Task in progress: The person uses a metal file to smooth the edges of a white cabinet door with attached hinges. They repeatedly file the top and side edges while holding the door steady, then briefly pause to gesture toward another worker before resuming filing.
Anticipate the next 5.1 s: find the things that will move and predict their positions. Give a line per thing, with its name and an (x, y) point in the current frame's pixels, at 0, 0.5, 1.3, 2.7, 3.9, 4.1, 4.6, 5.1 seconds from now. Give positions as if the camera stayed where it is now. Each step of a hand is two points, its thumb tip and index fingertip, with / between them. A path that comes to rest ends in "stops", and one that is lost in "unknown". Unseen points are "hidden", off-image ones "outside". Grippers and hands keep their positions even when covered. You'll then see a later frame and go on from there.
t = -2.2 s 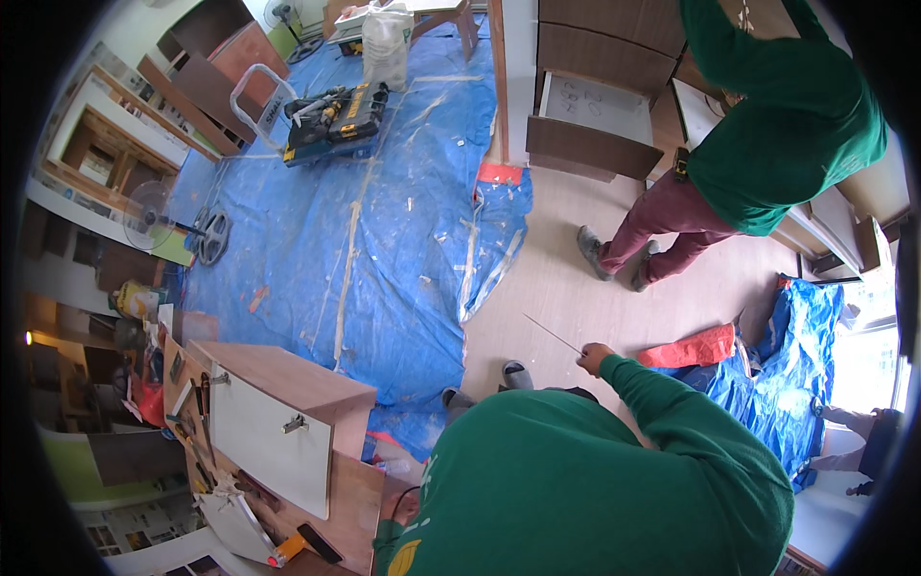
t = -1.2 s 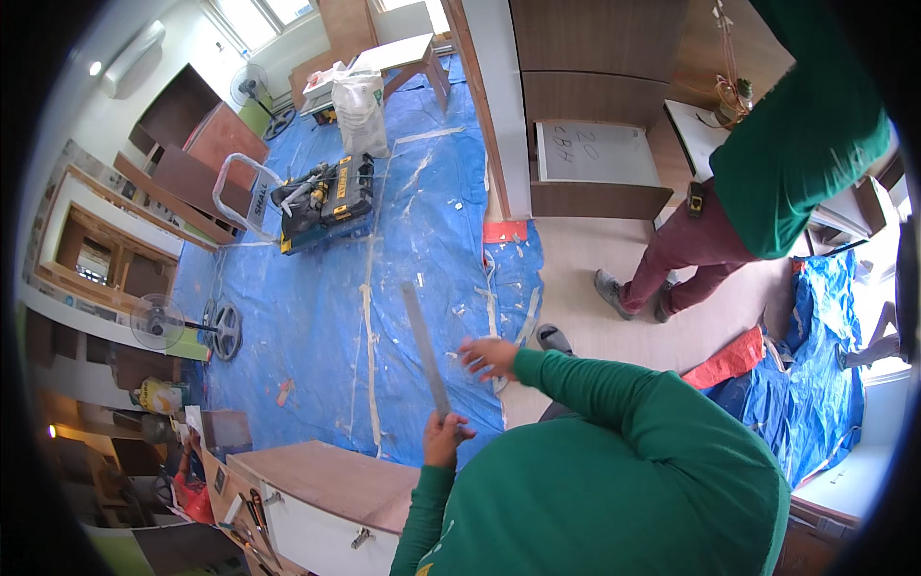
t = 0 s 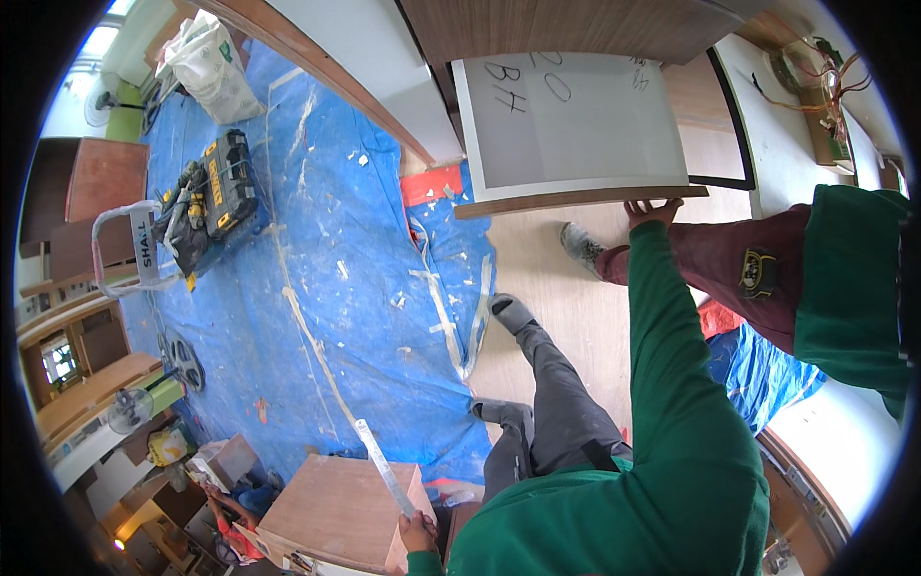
flat steel ruler-like file: (387, 474) (388, 454) (401, 470) (451, 488) (477, 489) (508, 512) (517, 504) (521, 500)
left hand: (414, 511)/(417, 513) (417, 498)/(421, 500) (442, 506)/(445, 506) (480, 515)/(475, 508) (482, 517)/(480, 506) (512, 537)/(508, 523) (528, 527)/(518, 528) (524, 522)/(533, 521)
right hand: (684, 199)/(668, 191) (574, 255)/(568, 251) (582, 285)/(585, 286) (638, 407)/(638, 406) (659, 420)/(655, 415) (661, 428)/(656, 423) (663, 424)/(658, 419) (666, 423)/(661, 418)

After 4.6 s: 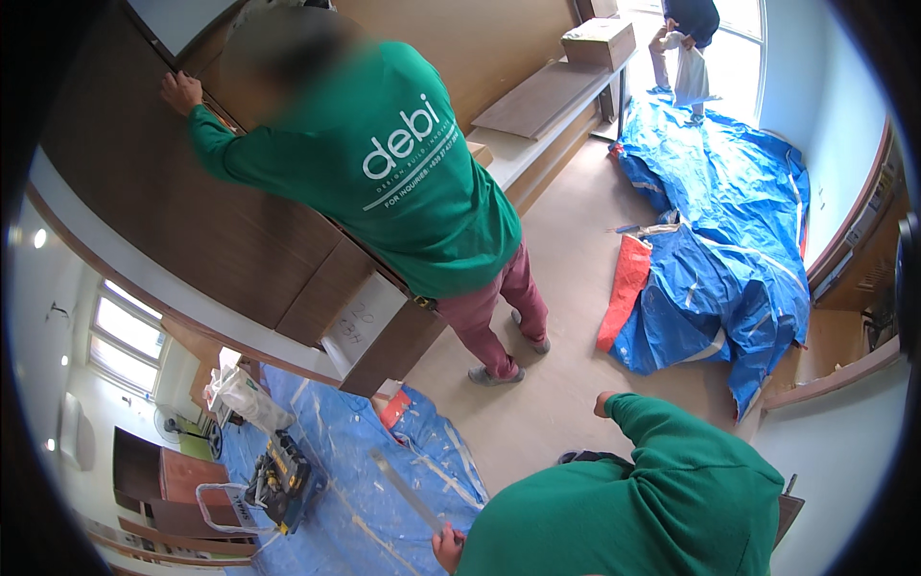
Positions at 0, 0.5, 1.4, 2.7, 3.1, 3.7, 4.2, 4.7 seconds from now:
left hand: (456, 528)/(453, 534) (454, 527)/(459, 523) (456, 531)/(458, 526) (463, 531)/(462, 534) (462, 533)/(460, 535) (452, 536)/(454, 539) (437, 539)/(448, 540) (444, 540)/(454, 543)
right hand: (598, 409)/(602, 411) (595, 406)/(599, 408) (594, 408)/(599, 409) (593, 410)/(601, 414) (596, 411)/(602, 414) (589, 422)/(594, 421) stops

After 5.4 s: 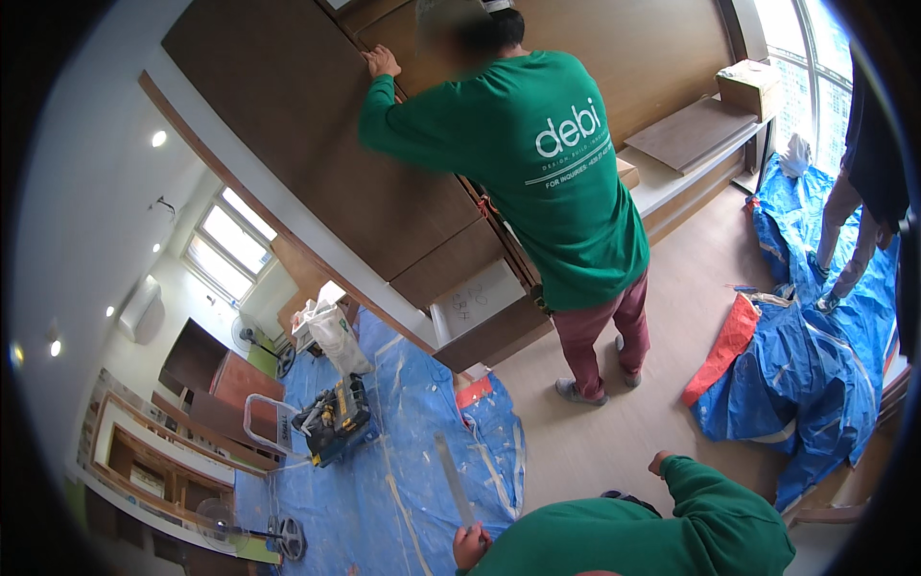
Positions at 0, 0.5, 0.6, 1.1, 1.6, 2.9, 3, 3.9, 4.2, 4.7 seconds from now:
flat steel ruler-like file: (455, 485) (456, 485) (456, 485) (459, 487) (458, 485) (449, 486) (451, 482) (466, 496) (451, 495) (444, 553)
left hand: (474, 525)/(477, 527) (475, 525)/(481, 523) (476, 525)/(482, 523) (480, 526)/(486, 524) (479, 526)/(484, 523) (466, 527)/(471, 529) (470, 526)/(472, 526) (497, 535)/(510, 533) outside outside
right hand: (652, 468)/(657, 473) (655, 470)/(659, 473) (656, 469)/(660, 473) (658, 471)/(664, 476) (658, 466)/(662, 473) (645, 482)/(648, 486) (646, 484)/(650, 487) (455, 475)/(454, 484) (432, 485)/(435, 491) (443, 557)/(450, 558)

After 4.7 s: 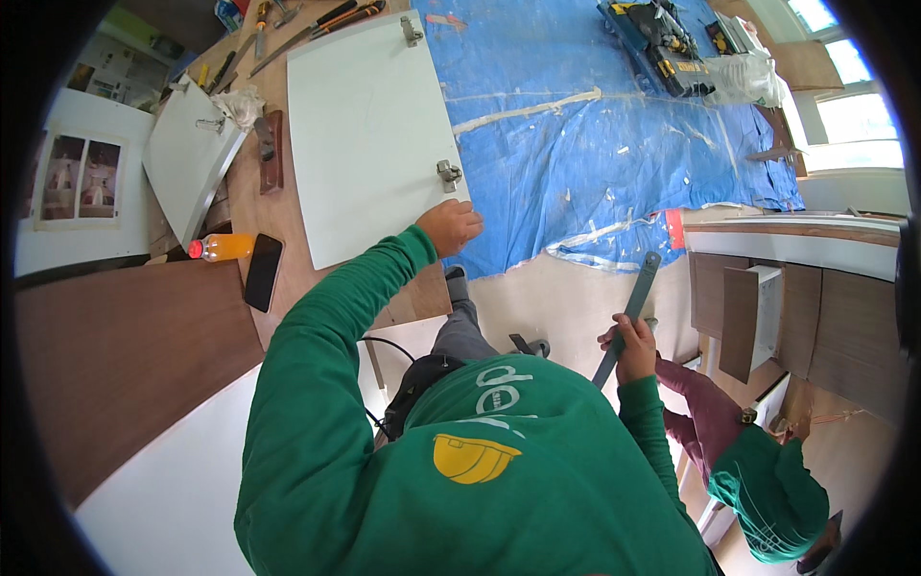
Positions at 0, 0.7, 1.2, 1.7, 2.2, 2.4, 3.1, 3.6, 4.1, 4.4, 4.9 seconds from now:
flat steel ruler-like file: (629, 320) (509, 238) (508, 234) (538, 231) (548, 215) (532, 194) (500, 208) (449, 56) (461, 110) (440, 84) (427, 63)
white cabinet door with two hinges: (371, 132) (371, 132) (371, 132) (371, 132) (371, 132) (367, 131) (373, 133) (377, 127) (373, 119) (373, 116) (373, 110)
left hand: (467, 235)/(476, 230) (460, 294)/(469, 282) (462, 282)/(466, 273) (454, 251)/(447, 261) (410, 158)/(402, 149) (406, 148)/(388, 133) (405, 152)/(383, 133) stops
right hand: (623, 318)/(616, 319) (489, 233)/(488, 234) (486, 230)/(491, 235) (521, 221)/(522, 228) (538, 195)/(533, 213) (517, 180)/(517, 192) (480, 213)/(491, 215) (449, 63)/(447, 66) (440, 104)/(440, 116) (423, 64)/(419, 85) (415, 25)/(418, 34)

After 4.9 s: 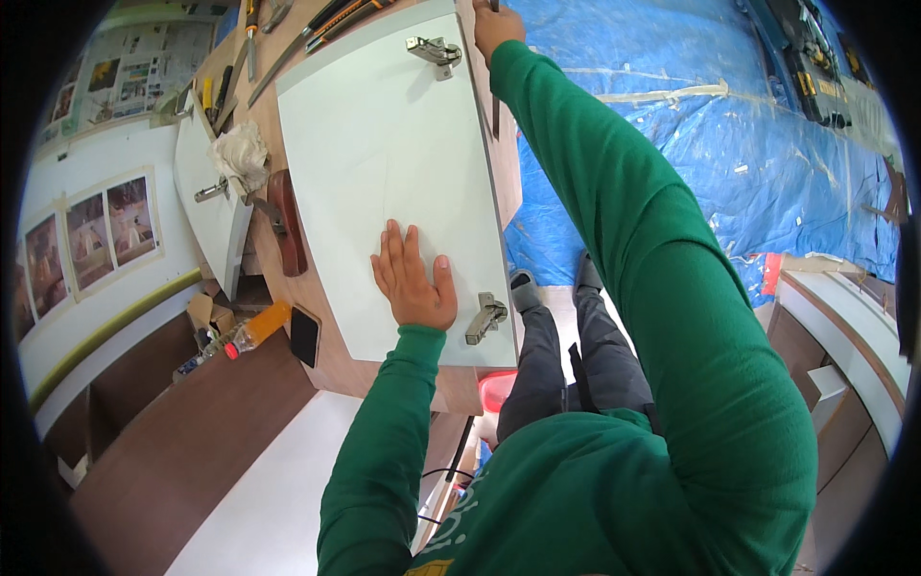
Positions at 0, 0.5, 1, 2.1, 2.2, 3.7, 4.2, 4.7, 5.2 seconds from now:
flat steel ruler-like file: (495, 58) (521, 98) (484, 43) (645, 252) (668, 274) (526, 31) (515, 30) (517, 40) (515, 45)
white cabinet door with two hinges: (396, 187) (398, 185) (393, 184) (358, 241) (359, 238) (381, 163) (385, 162) (390, 161) hidden
left hand: (440, 259)/(411, 227) (438, 260)/(409, 227) (441, 259)/(412, 227) (483, 258)/(459, 209) (465, 217)/(430, 168) (396, 130)/(359, 118) stops
right hand: (469, 2)/(478, 12) (479, 74)/(495, 85) (456, 15)/(462, 24) (611, 212)/(620, 232) (636, 235)/(645, 254) (483, 24)/(513, 39) (481, 38)/(516, 43) (484, 50)/(516, 54) (488, 61)/(519, 68)

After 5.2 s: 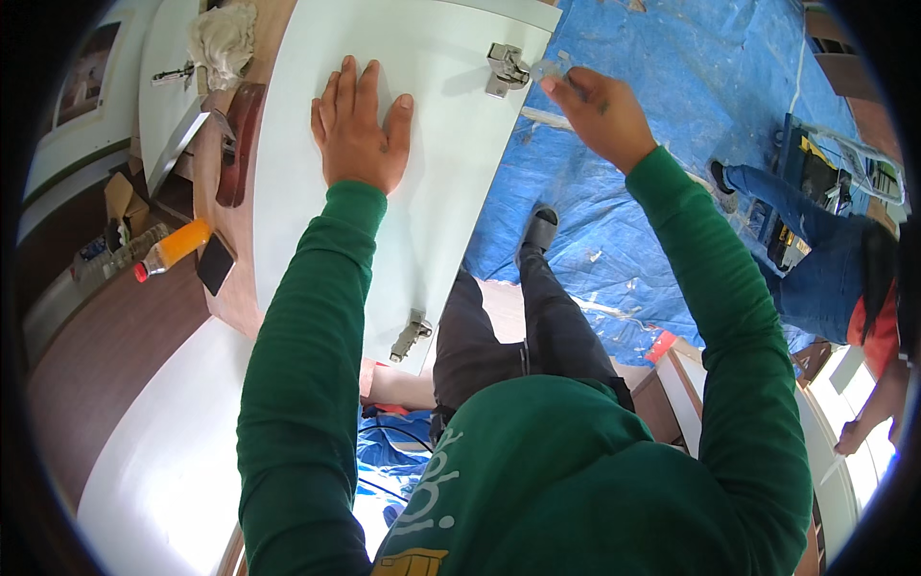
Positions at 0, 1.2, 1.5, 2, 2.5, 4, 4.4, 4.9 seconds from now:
flat steel ruler-like file: (580, 94) (531, 172) (518, 198) (529, 270) (536, 122) (555, 78) (581, 164) (580, 48)
right hand: (545, 94)/(565, 113) (514, 146)/(531, 158) (502, 181)/(521, 187) (497, 277)/(515, 275) (508, 102)/(526, 128) (529, 48)/(527, 81) (593, 78)/(568, 101) (558, 33)/(583, 65)

